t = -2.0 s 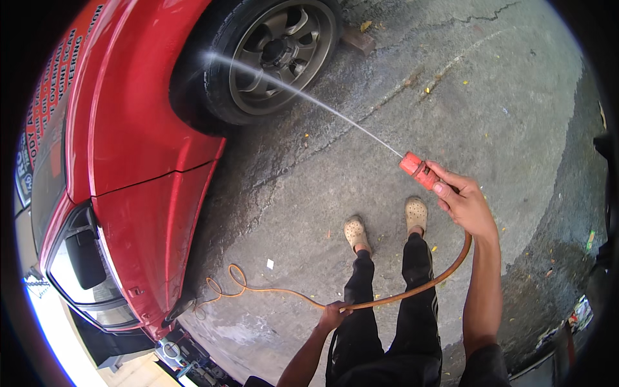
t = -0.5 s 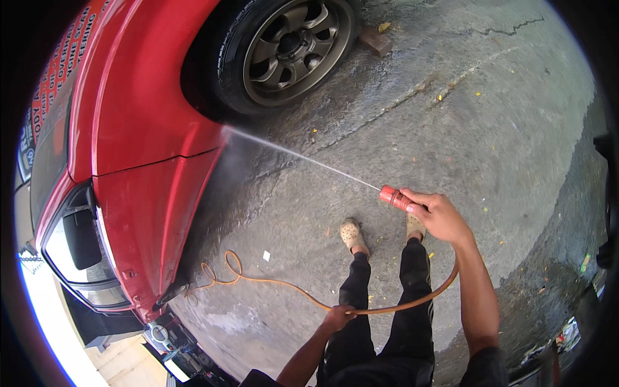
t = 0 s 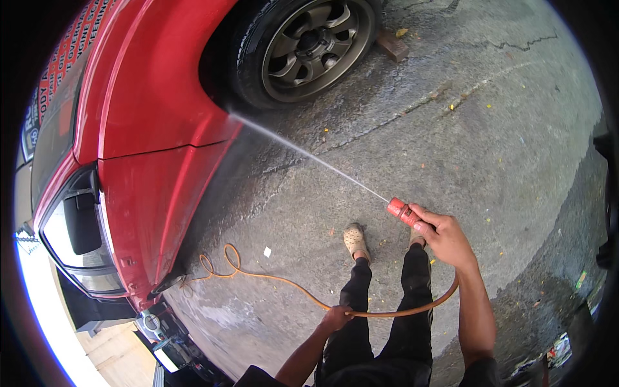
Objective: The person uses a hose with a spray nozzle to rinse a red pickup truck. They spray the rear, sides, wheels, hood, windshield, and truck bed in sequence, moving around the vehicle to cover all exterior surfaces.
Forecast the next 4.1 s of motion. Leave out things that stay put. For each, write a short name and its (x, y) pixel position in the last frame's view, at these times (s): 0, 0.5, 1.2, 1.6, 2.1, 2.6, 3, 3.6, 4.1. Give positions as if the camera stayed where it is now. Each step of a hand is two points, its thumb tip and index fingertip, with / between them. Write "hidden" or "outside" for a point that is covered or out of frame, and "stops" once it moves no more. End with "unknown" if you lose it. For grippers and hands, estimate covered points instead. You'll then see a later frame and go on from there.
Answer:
red-orange spray nozzle: (405, 213) (412, 220) (431, 217) (431, 203) (455, 198) (464, 209) (469, 211) (504, 241) (570, 269)
long orange hose: (372, 314) (371, 315) (364, 305) (360, 294) (353, 285) (344, 279) (344, 277) (356, 293) (383, 306)
left hand: (354, 318)/(352, 313) (351, 317)/(349, 313) (351, 307)/(349, 302) (350, 298)/(349, 293) (344, 287)/(341, 282) (336, 282)/(334, 278) (332, 280)/(330, 276) (343, 295)/(341, 288) (370, 308)/(369, 300)
right hand: (414, 228)/(410, 208) (420, 241)/(416, 218) (437, 237)/(436, 214) (439, 218)/(437, 199) (460, 215)/(461, 198) (466, 221)/(468, 209) (471, 224)/(473, 211) (505, 257)/(508, 240) (565, 295)/(572, 273)

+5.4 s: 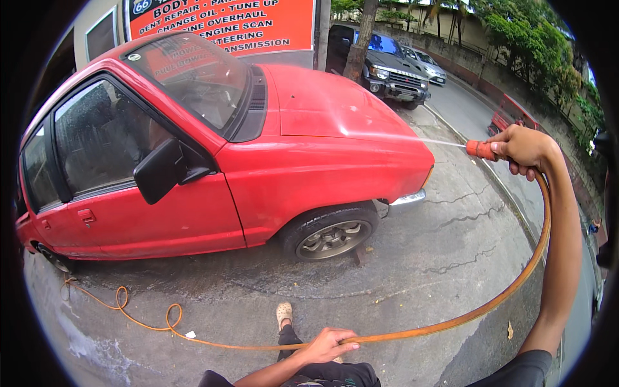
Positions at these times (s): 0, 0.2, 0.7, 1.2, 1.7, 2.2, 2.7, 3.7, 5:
red-orange spray nozzle: (483, 150) (465, 120) (410, 77) (469, 114) (407, 80) (436, 104) (466, 120) (371, 63) (397, 63)
long orange hose: (363, 340) (359, 304) (341, 260) (373, 226) (369, 211) (376, 216) (388, 221) (361, 206) (370, 208)
left hand: (358, 346)/(357, 340) (354, 311)/(355, 307) (335, 264)/(337, 262) (369, 227)/(368, 230) (365, 214)/(362, 217) (372, 218)/(369, 222) (383, 221)/(381, 227) (361, 207)/(358, 211) (369, 209)/(365, 214)
right hand: (497, 147)/(492, 153) (469, 115)/(478, 126) (414, 68)/(419, 76) (472, 110)/(477, 116) (412, 76)/(412, 82) (440, 101)/(445, 108) (469, 119)/(474, 119) (377, 58)/(377, 64) (405, 59)/(409, 66)

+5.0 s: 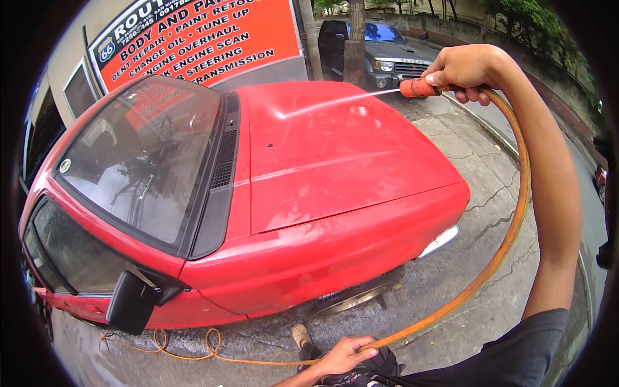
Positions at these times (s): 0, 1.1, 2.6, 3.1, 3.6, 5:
red-orange spray nozzle: (418, 88) (364, 59) (427, 67) (441, 85) (456, 105) (394, 159)
long orange hose: (379, 343) (386, 333) (377, 329) (372, 327) (374, 331) (382, 347)
left hand: (377, 350)/(372, 350) (384, 341)/(379, 342) (375, 336)/(366, 339) (368, 335)/(361, 339) (370, 338)/(364, 340) (375, 354)/(371, 354)
right hand: (435, 77)/(443, 91) (383, 46)/(378, 51) (432, 59)/(446, 72) (455, 86)/(447, 93) (469, 105)/(475, 111) (411, 155)/(402, 153)

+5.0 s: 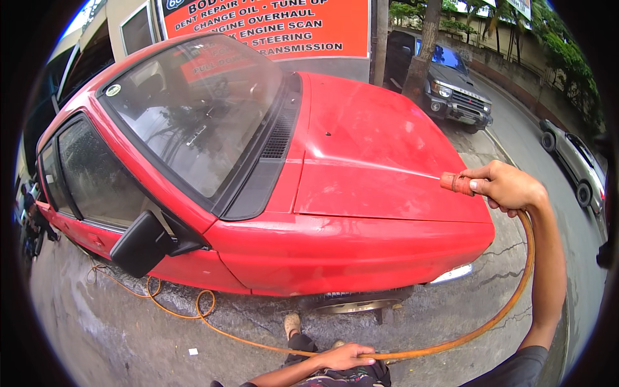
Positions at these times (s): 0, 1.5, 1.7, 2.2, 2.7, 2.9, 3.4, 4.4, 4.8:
red-orange spray nozzle: (458, 183) (432, 172) (463, 155) (457, 263) (449, 346) (454, 372) outside outside outside
long orange hose: (382, 356) (373, 357) (378, 353) (298, 367) outside outside outside outside outside
left hand: (375, 361)/(369, 361) (363, 361)/(360, 359) (370, 359)/(365, 358) (346, 375)/(343, 371) outside outside outside outside outside
right hand: (475, 184)/(465, 180) (462, 153)/(442, 144) (485, 164)/(469, 153) (467, 269)/(462, 250) (459, 364)/(461, 332) outside/(466, 360) outside/(468, 376) outside outside

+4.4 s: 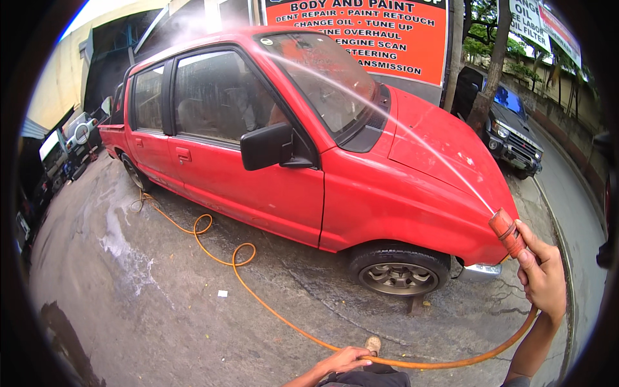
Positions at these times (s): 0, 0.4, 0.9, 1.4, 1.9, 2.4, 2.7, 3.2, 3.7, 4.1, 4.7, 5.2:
red-orange spray nozzle: (508, 232) (514, 206) (496, 114) (478, 83) (477, 100) (477, 109) (476, 109) (473, 104) (473, 112) (481, 125) (485, 121) (478, 160)
long orange hose: (379, 361) (379, 355) (400, 302) (412, 255) (415, 247) (418, 246) (418, 245) (416, 246) (416, 252) (419, 252) (428, 255) (429, 295)
left hand: (372, 362)/(370, 359) (373, 357)/(371, 353) (397, 306)/(392, 304) (410, 259)/(405, 260) (412, 251)/(407, 254) (415, 251)/(409, 254) (416, 250)/(409, 253) (414, 252)/(407, 255) (415, 256)/(407, 259) (418, 256)/(408, 260) (427, 259)/(419, 262) (425, 297)/(418, 299)
right hand: (519, 250)/(515, 224) (523, 222)/(519, 204) (510, 120)/(502, 114) (485, 83)/(482, 89) (481, 102)/(478, 107) (482, 110)/(479, 114) (475, 107)/(482, 117) (474, 105)/(475, 113) (479, 112)/(475, 113) (484, 124)/(482, 129) (488, 122)/(487, 130) (488, 157)/(482, 154)

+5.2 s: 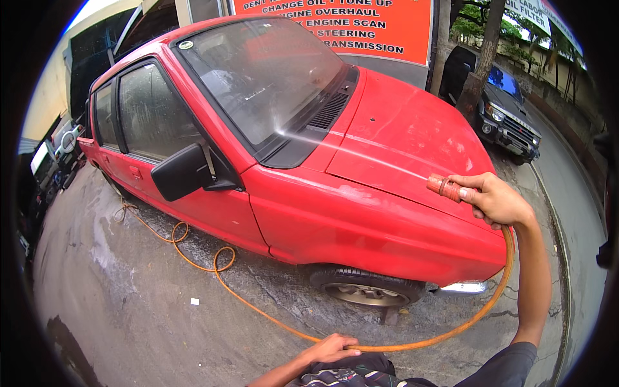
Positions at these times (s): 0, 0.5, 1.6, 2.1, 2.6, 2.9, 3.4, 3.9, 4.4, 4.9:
red-orange spray nozzle: (446, 189) (406, 280) outside outside outside outside outside outside outside outside
long orange hose: (368, 348) (340, 381) outside outside outside outside outside outside outside outside
left hand: (360, 352)/(354, 349) (329, 384)/(328, 379) outside outside outside outside outside outside outside outside
right hand: (463, 188)/(455, 177) (419, 292)/(418, 265) outside/(488, 386) outside outside outside outside outside outside outside

